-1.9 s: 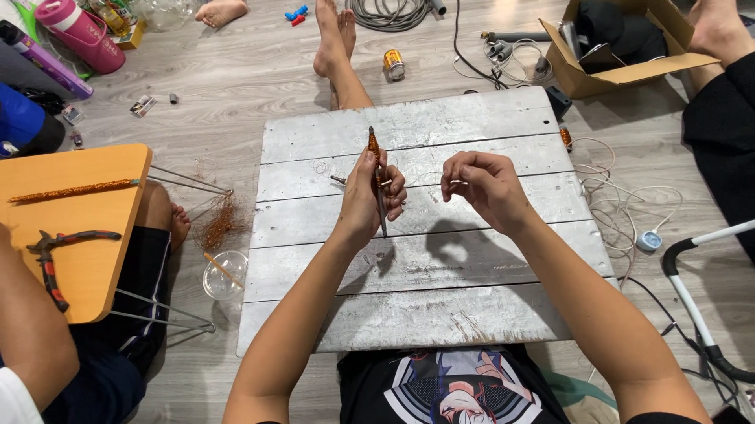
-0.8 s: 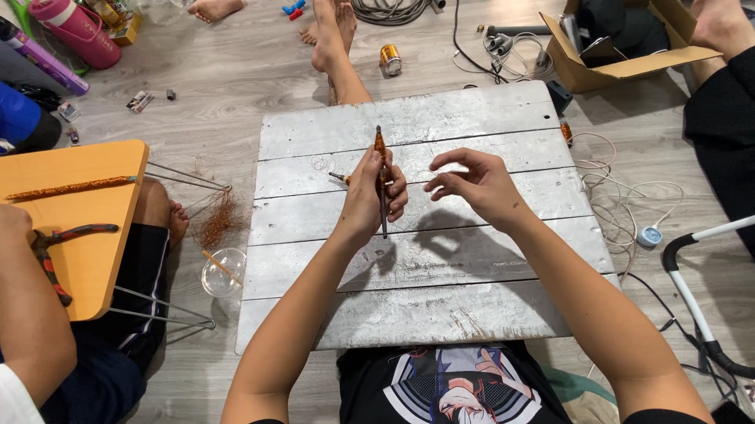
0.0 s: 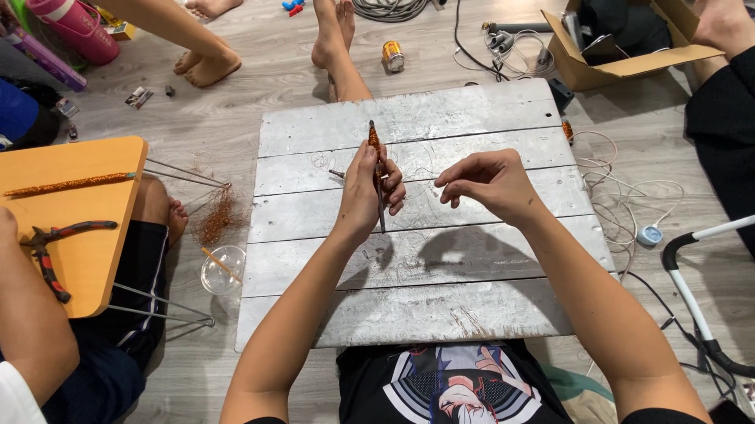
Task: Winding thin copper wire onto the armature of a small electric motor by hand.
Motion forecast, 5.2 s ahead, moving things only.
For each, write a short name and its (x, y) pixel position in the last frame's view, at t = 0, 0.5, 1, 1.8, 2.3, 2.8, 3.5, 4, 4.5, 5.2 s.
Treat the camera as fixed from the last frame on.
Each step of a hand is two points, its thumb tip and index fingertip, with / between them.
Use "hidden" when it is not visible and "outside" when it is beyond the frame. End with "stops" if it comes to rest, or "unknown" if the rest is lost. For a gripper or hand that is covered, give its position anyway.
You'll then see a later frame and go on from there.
metal rod wound with copper wire: (376, 167) (390, 173) (395, 175) (394, 174) (392, 172) (393, 173) (394, 174) (393, 174) (389, 173) (385, 175)
left hand: (368, 144)/(384, 159) (386, 155)/(402, 171) (394, 159)/(408, 176) (393, 156)/(407, 175) (390, 154)/(404, 172) (390, 155)/(402, 172) (392, 156)/(405, 174) (393, 155)/(404, 175) (388, 152)/(400, 170) (382, 151)/(393, 166)
right hand: (447, 189)/(448, 182) (434, 193)/(438, 188) (431, 184)/(436, 182) (441, 173)/(435, 177) (450, 164)/(444, 158) (454, 164)/(442, 159) (452, 164)/(446, 165) (451, 165)/(444, 157) (442, 178)/(442, 175) (435, 175)/(433, 174)

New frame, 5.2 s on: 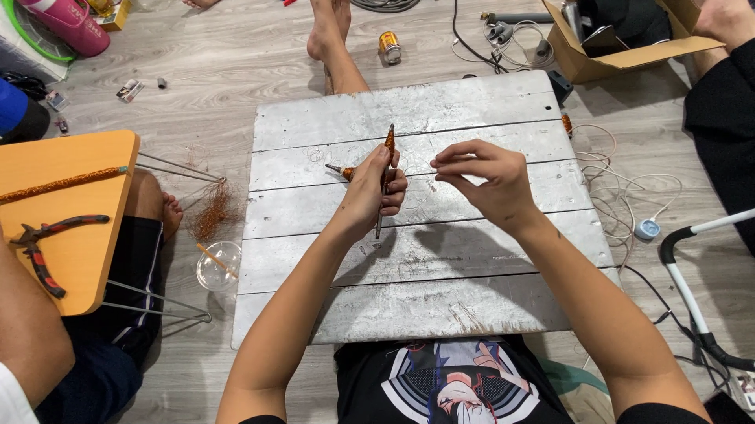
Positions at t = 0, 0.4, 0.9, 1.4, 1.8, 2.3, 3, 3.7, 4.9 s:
thin copper wire strand: (420, 174) (421, 173) (431, 172) (429, 175) (432, 174) (435, 179) (423, 174) (422, 180) (429, 168)
left hand: (383, 146)/(394, 162) (386, 146)/(396, 164) (390, 150)/(401, 167) (388, 147)/(397, 163) (380, 145)/(389, 160) (371, 139)/(380, 154) (392, 152)/(401, 167) (386, 146)/(399, 161) (378, 142)/(390, 158)
right hand: (437, 171)/(434, 169) (442, 163)/(432, 165) (461, 149)/(459, 155) (446, 182)/(442, 170) (491, 182)/(470, 162) (471, 167)/(474, 166) (485, 167)/(454, 159) (496, 146)/(431, 169) (500, 132)/(490, 140)

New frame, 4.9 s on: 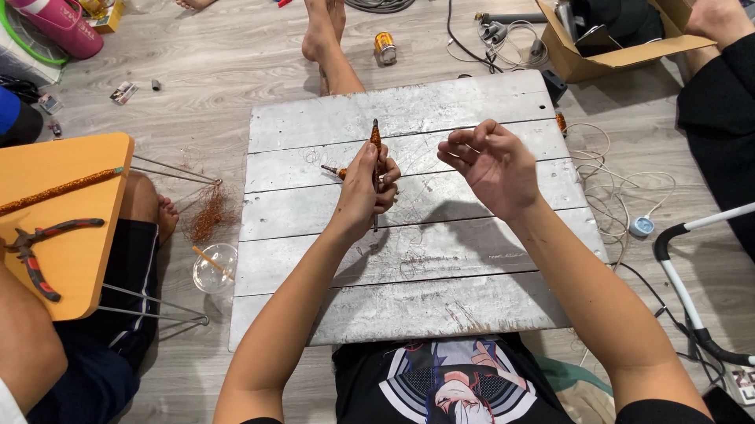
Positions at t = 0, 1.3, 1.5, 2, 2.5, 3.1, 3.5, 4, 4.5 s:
thin copper wire strand: (422, 167) (432, 172) (430, 170) (431, 172) (433, 169) (439, 170) (437, 171) (436, 170) (427, 168)
left hand: (371, 142)/(383, 158) (371, 142)/(382, 158) (371, 142)/(382, 158) (372, 142)/(384, 159) (383, 148)/(395, 166) stops
right hand: (492, 130)/(482, 138) (497, 147)/(484, 130) (474, 139)/(477, 114) (499, 132)/(484, 120) (482, 156)/(455, 144) (494, 134)/(487, 141) (492, 157)/(478, 127) (501, 132)/(472, 121) (446, 151)/(446, 133)

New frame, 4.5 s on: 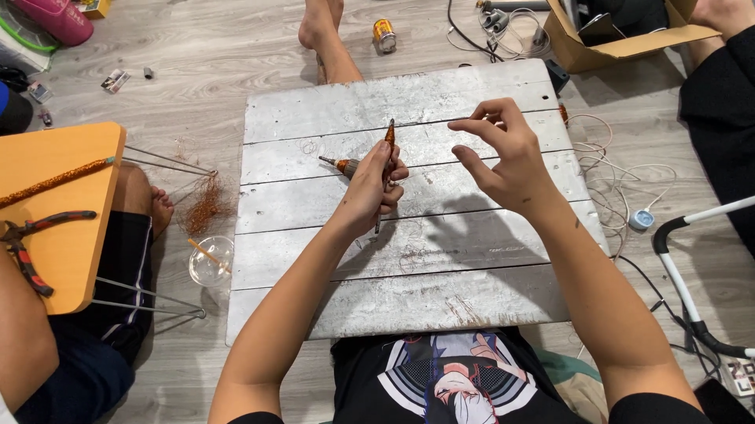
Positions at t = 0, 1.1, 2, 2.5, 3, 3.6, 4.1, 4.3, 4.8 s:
metal rod wound with copper wire: (386, 165) (367, 160) (358, 155) (375, 161) (359, 148) (332, 131) (311, 130) (316, 130) (382, 150)
left hand: (383, 140)/(394, 157) (362, 135)/(374, 151) (351, 129)/(362, 143) (370, 135)/(382, 150) (350, 122)/(368, 140) (326, 108)/(344, 127) (303, 105)/(314, 125) (307, 104)/(319, 123) (399, 150)/(393, 151)
right hand: (451, 141)/(452, 123) (464, 171)/(455, 189) (469, 166)/(455, 179) (474, 135)/(459, 166) (477, 148)/(487, 147) (561, 115)/(550, 123) (512, 108)/(517, 111) (520, 98)/(520, 103) (444, 199)/(453, 107)

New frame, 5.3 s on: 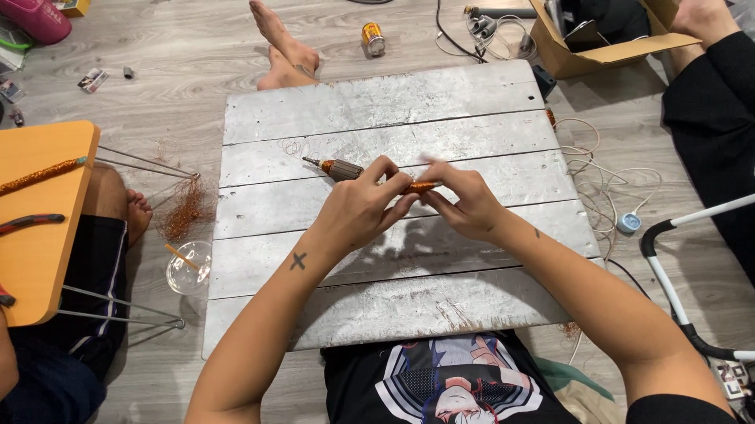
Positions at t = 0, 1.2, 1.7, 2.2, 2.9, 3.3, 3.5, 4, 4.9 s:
metal rod wound with copper wire: (403, 188) (392, 178) (406, 212) (389, 166) (399, 183) (399, 179) (417, 212) (402, 176) (394, 177)
thin copper wire strand: hidden (417, 180) (423, 195) (414, 178) (421, 187) (425, 193) (427, 196) (420, 187) (412, 185)
left hand: (413, 193)/(406, 189) (405, 183)/(397, 175) (413, 218)/(409, 220) (390, 171)/(388, 165) (399, 187)/(393, 184) (401, 182)/(394, 185) (411, 211)/(411, 208) (398, 182)/(396, 181) (393, 184)/(386, 189)
right hand: (418, 191)/(409, 184) (425, 187)/(426, 188) (434, 180)/(432, 182) (427, 182)/(424, 178) (433, 182)/(428, 184) (426, 189)/(433, 189) (437, 179)/(439, 182) (432, 189)/(427, 189) (422, 188)/(417, 188)

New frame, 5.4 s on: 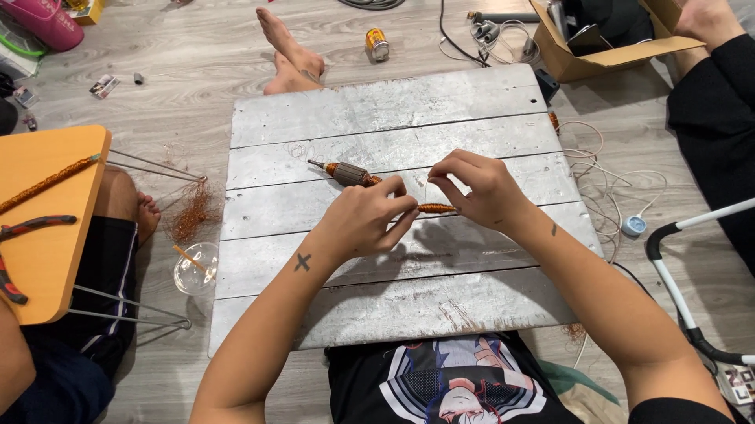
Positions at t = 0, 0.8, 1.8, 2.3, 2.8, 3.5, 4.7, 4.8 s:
metal rod wound with copper wire: (416, 208) (386, 161) (396, 170) (403, 190) (405, 179) (402, 177) (409, 199) (406, 194)
thin copper wire strand: (426, 192) (420, 171) (418, 179) hidden hidden (422, 184) stops
left hand: (411, 211)/(410, 211) (383, 167)/(379, 168) (397, 174)/(397, 180) (403, 196)/(400, 193) (405, 185)/(410, 184) (400, 183)/(400, 179) (399, 205)/(409, 194) (398, 201)/(400, 193)
right hand: (435, 171)/(429, 171) (437, 172)/(433, 169) (430, 181)/(424, 178) (441, 168)/(436, 170) (436, 171)/(432, 174) (434, 185)/(432, 189) (437, 180)/(437, 181) (436, 179)/(436, 180)

